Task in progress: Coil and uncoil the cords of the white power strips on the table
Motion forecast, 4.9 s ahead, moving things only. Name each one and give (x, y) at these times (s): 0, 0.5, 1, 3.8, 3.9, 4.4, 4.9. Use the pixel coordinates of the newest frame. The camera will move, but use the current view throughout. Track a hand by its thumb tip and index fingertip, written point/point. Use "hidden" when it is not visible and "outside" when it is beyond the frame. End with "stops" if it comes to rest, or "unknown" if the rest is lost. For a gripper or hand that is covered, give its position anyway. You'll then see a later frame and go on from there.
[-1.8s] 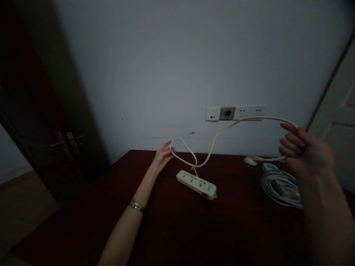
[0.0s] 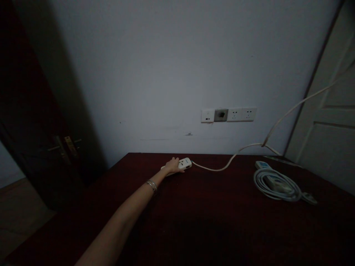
white power strip with cream cord: (181, 165) (181, 169) (181, 170) (180, 172) (172, 172) (176, 172) (177, 171)
left hand: (184, 173)/(178, 162) (187, 176)/(184, 163) (240, 178)/(234, 152) (202, 149)/(207, 137) (217, 159)/(221, 151) (184, 152)/(184, 158) (182, 153)/(181, 157)

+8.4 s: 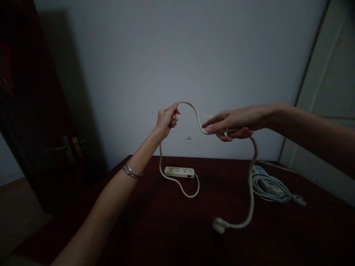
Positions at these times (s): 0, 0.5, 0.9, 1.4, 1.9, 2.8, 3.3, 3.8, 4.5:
left hand: (177, 101)/(177, 113) (193, 111)/(190, 122) (195, 131)/(191, 142) (189, 145)/(187, 151) (191, 145)/(186, 155) (183, 145)/(187, 150) (195, 158)/(191, 160) (199, 173)/(199, 170) (194, 161)/(195, 169)
right hand: (206, 131)/(210, 135) (195, 126)/(194, 115) (193, 136)/(198, 140) (199, 132)/(200, 136) (198, 130)/(199, 135) (208, 144)/(211, 145) (199, 151)/(203, 151) (205, 157)/(205, 153) (213, 150)/(209, 149)

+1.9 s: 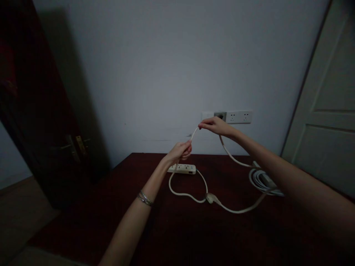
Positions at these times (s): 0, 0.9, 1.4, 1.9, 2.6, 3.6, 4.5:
left hand: (192, 141)/(188, 151) (184, 141)/(188, 146) (196, 154)/(193, 156) (201, 169)/(201, 166) (195, 157)/(197, 165) (182, 177)/(189, 167) (184, 165)/(188, 164)
right hand: (199, 126)/(201, 131) (209, 140)/(212, 140) (201, 147)/(204, 147) (206, 153)/(206, 149) (214, 146)/(211, 145) (218, 143)/(218, 144) (217, 145)/(214, 143)

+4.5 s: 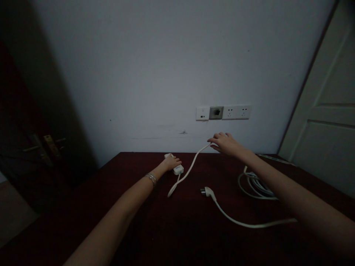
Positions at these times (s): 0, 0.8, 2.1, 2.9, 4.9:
left hand: (176, 165)/(180, 165) (169, 150)/(170, 145) (182, 152)/(189, 158) (184, 163)/(185, 167) (143, 162)/(145, 166)
right hand: (212, 145)/(209, 142) (217, 209)/(225, 203) (202, 142)/(204, 139) (260, 118)/(257, 128) unknown

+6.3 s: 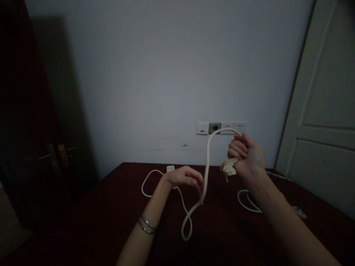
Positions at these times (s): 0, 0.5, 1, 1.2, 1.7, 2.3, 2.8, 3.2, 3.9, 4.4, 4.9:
left hand: (196, 184)/(207, 191) (181, 154)/(184, 158) (179, 168)/(181, 168) (184, 176)/(188, 177) (197, 183)/(200, 186) (196, 162)/(201, 162) (191, 158)/(191, 168) (195, 160)/(192, 169) (186, 160)/(179, 174) (182, 153)/(180, 161) (185, 152)/(185, 161)
right hand: (242, 133)/(240, 138) (232, 147)/(230, 143) (240, 152)/(240, 147) (226, 151)/(232, 147) (204, 170)/(199, 165) (208, 160)/(206, 169) (199, 156)/(201, 166) (195, 160)/(200, 169) (192, 161)/(198, 174) (198, 160)/(196, 167) (202, 157)/(206, 168)

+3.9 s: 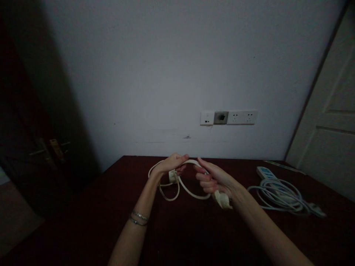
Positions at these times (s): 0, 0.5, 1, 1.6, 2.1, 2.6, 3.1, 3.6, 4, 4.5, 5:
white power strip with cream cord: (174, 174) (173, 173) (174, 174) (177, 175) (176, 177) (176, 177) (175, 177) (173, 170) (173, 171) (175, 172) (175, 167)
left hand: (190, 155)/(181, 171) (184, 147)/(182, 156) (188, 146)/(188, 156) (190, 153)/(193, 158) (196, 155)/(195, 164) (187, 145)/(184, 160) (188, 146)/(190, 159) (200, 162)/(199, 164) (202, 185)/(207, 180) (213, 178)/(217, 172) (192, 187)/(197, 156)
right hand: (197, 157)/(204, 171) (203, 155)/(201, 162) (208, 152)/(213, 164) (210, 156)/(207, 160) (205, 151)/(207, 164) (207, 149)/(209, 160) (210, 150)/(216, 162) (244, 141)/(251, 148) (231, 142)/(230, 145) (202, 172)/(207, 176) (206, 165)/(207, 172)

